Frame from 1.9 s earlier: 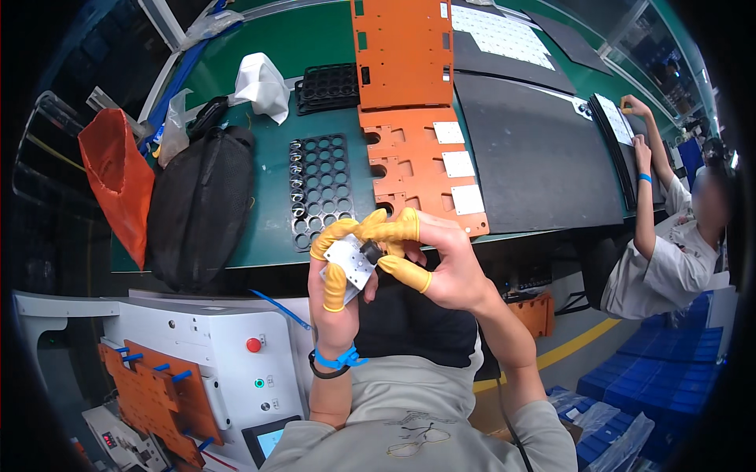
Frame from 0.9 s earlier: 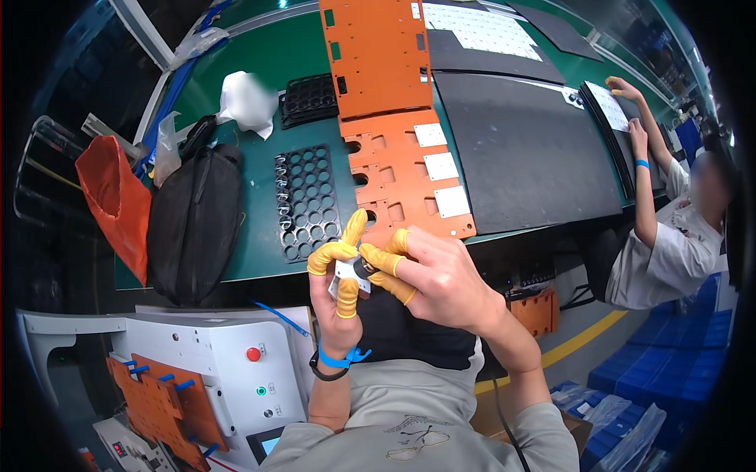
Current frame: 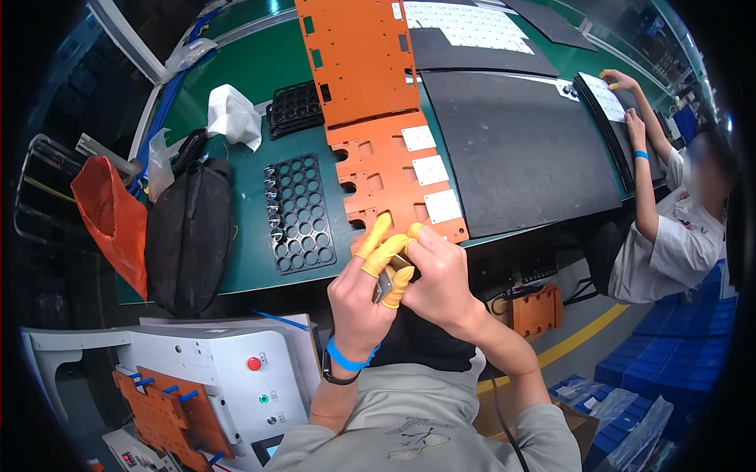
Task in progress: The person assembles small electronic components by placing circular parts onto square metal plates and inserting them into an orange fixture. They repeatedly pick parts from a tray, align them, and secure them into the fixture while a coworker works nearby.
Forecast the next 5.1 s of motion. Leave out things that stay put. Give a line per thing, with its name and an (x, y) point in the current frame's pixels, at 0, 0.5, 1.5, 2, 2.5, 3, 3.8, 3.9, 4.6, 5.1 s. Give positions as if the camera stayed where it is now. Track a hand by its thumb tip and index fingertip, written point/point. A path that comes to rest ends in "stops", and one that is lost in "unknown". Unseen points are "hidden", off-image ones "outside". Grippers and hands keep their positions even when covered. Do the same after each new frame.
square metal plate: (396, 265) (400, 251) (330, 158) (339, 154) stops
square metal plate: hidden hidden hidden hidden hidden (242, 282) (251, 280) (255, 286) (292, 282) (321, 260)
square metal plate: hidden hidden hidden hidden hidden hidden (265, 305) (266, 310) (277, 294) (303, 272)
round black lens: (375, 249) (395, 239) hidden hidden hidden hidden hidden hidden hidden hidden
round black lens: hidden hidden hidden hidden hidden (276, 253) (276, 254) (278, 276) (311, 274) (337, 252)
left hand: (409, 267)/(395, 236) (375, 255)/(367, 238) (312, 165)/(302, 162) (327, 158)/(315, 158) (331, 157)/(316, 160) (222, 272)/(243, 248) (222, 280)/(243, 248) (224, 287)/(245, 251) (278, 280)/(297, 247) (316, 252)/(323, 225)
right hand: (393, 265)/(406, 258) (390, 263)/(393, 230) (386, 240)/(388, 217) (390, 239)/(393, 221) (390, 238)/(392, 221) (318, 252)/(320, 235) (279, 268)/(272, 243) (286, 291)/(273, 266) (326, 289)/(318, 263) (353, 274)/(360, 258)

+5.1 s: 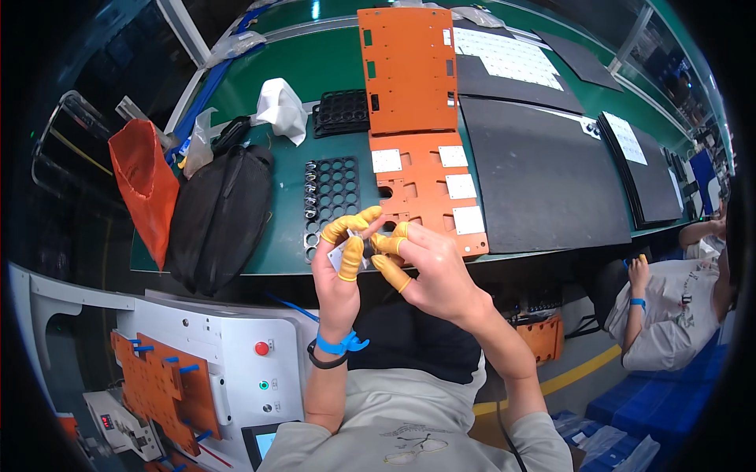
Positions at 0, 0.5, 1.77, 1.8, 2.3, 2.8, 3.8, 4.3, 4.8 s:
square metal plate: (357, 250) (411, 233) (414, 252) (411, 253) (391, 259) (415, 263) (390, 190) stops
square metal plate: (338, 258) hidden hidden hidden hidden hidden hidden (273, 267) (277, 275)
round black lens: (369, 248) hidden (410, 242) (407, 241) (400, 254) hidden hidden hidden hidden
left hand: (355, 241)/(362, 220) (413, 222)/(407, 202) (396, 245)/(407, 234) (391, 243)/(405, 234) (381, 243)/(412, 240) (394, 240)/(404, 241) (382, 192)/(360, 195) (284, 277)/(273, 237) (244, 255)/(273, 235)
right hand: (382, 269)/(391, 255) (408, 244)/(412, 237) (404, 273)/(416, 228) (404, 277)/(416, 231) (413, 272)/(419, 242) (423, 270)/(425, 236) (373, 297)/(374, 268) (321, 235)/(325, 219) (315, 213)/(327, 203)

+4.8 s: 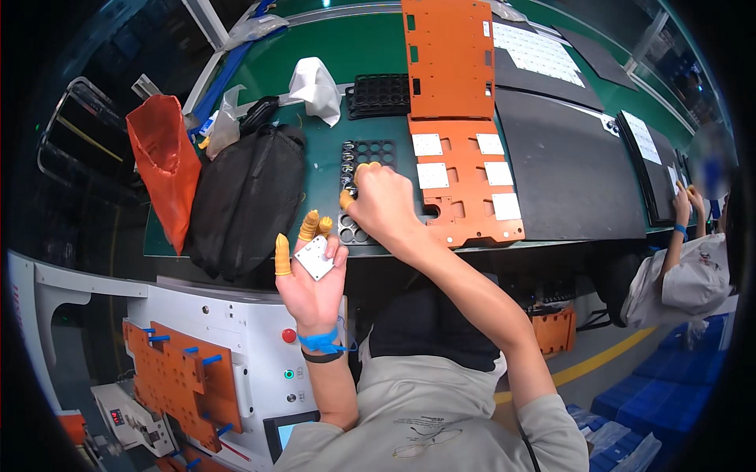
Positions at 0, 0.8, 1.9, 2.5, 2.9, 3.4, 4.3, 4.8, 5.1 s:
square metal plate: (315, 258) (392, 250) (442, 259) (478, 244) (477, 267) (425, 221) (431, 213) stops
round black lens: (350, 191) (400, 241) hidden (474, 235) (469, 260) hidden hidden hidden hidden
left hand: (280, 238)/(312, 217) (361, 230)/(384, 195) (394, 277)/(435, 202) (473, 262)/(458, 212) (469, 270)/(460, 252) (421, 224)/(404, 226) (426, 216)/(403, 223) stops
right hand: (351, 196)/(364, 186) (410, 252)/(406, 236) (441, 282)/(438, 240) (461, 254)/(470, 231) (465, 276)/(464, 242) (491, 243)/(489, 215) (488, 220)/(493, 185) (487, 86)/(514, 72) (483, 95)/(515, 72)

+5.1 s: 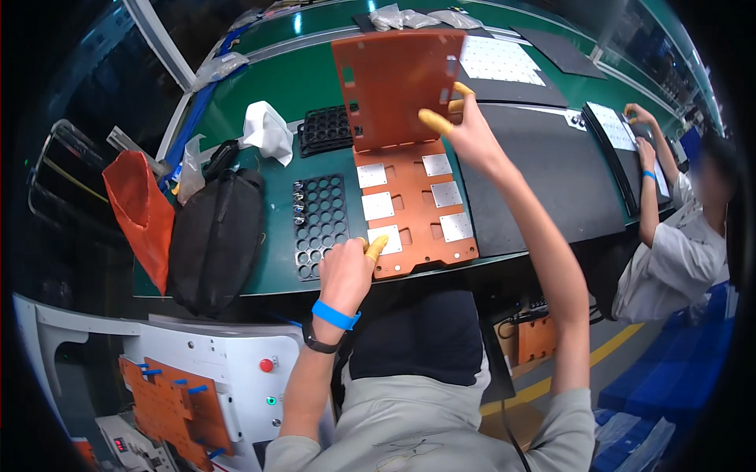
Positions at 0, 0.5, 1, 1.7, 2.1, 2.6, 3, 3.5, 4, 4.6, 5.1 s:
orange hinged fixture with label: (412, 198) (414, 203) (415, 194) (410, 200) (422, 220) (220, 349) (162, 433) (157, 417) (158, 409) (144, 406) (144, 406)
left hand: (383, 240)/(363, 254) (366, 247)/(360, 263) (400, 266)/(390, 268) (393, 274)/(377, 253) (388, 288)/(370, 272) (285, 452)/(247, 423) outside (206, 452)/(202, 460) (209, 451)/(196, 458) outside outside
right hand: (423, 116)/(459, 84) (470, 239)/(453, 219) (449, 213)/(458, 165) (437, 198)/(450, 175) (451, 211)/(438, 201) (273, 343)/(245, 297) (150, 401)/(158, 400) (147, 385)/(152, 388) (267, 417)/(239, 409) (310, 399)/(294, 393) (300, 404)/(281, 406)

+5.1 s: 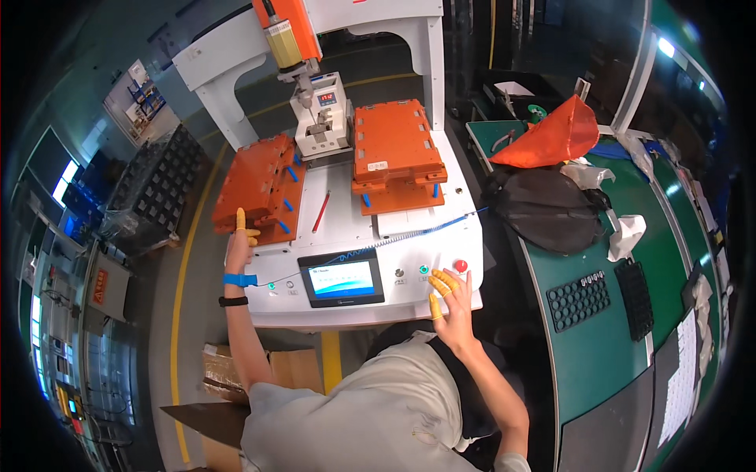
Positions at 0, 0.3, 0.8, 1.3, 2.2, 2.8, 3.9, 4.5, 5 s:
orange hinged fixture: (252, 184) (247, 182) (234, 159) (308, 120) (585, 372) (599, 376) (602, 363) (618, 366) (599, 364)
left hand: (236, 214)/(254, 239) (231, 197)/(242, 220) (205, 154)/(207, 151) (289, 198)/(308, 173) (537, 350)/(547, 346) (545, 368)/(554, 348) stops
right hand: (433, 298)/(432, 281) (445, 294)/(436, 286) (469, 303)/(456, 298) (502, 368)/(486, 348) (565, 404)/(567, 393) (579, 420)/(581, 406) (557, 394)/(585, 377) (689, 335)/(696, 344) (662, 343)/(665, 342)

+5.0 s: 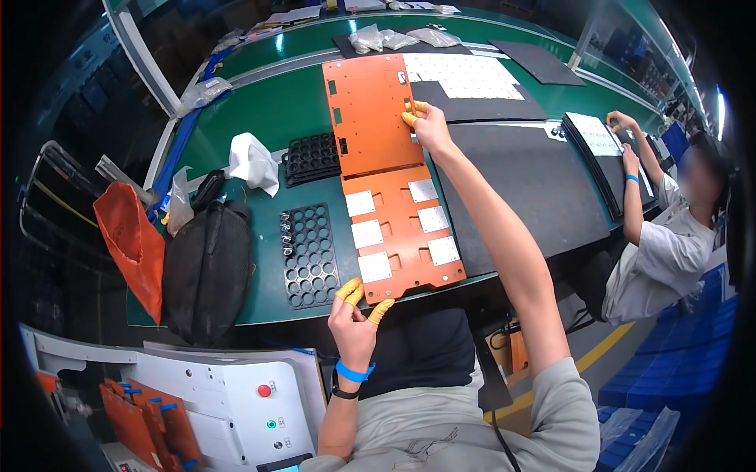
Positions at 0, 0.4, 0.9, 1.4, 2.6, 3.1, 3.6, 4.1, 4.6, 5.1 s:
square plate with mounted lens: (422, 190) (422, 190) (422, 190) (421, 191) (504, 190) stops
square plate with mounted lens: (432, 219) (432, 219) (432, 219) (432, 219) (523, 194) (520, 199) (518, 203) (543, 177) stops
left hand: (390, 302)/(365, 284) (390, 303)/(365, 285) (392, 304)/(366, 285) (386, 304)/(362, 286) (381, 304)/(348, 282) (522, 283)/(517, 238) (516, 290)/(512, 248) (519, 296)/(511, 256) stops
right hand: (402, 112)/(403, 106) (403, 121)/(407, 116) (429, 183)/(445, 183) (430, 196)/(444, 198) (516, 190)/(529, 185) (536, 205)/(548, 188) (523, 207)/(532, 197) (555, 151)/(559, 141) (549, 140)/(552, 134) (550, 139)/(564, 126)

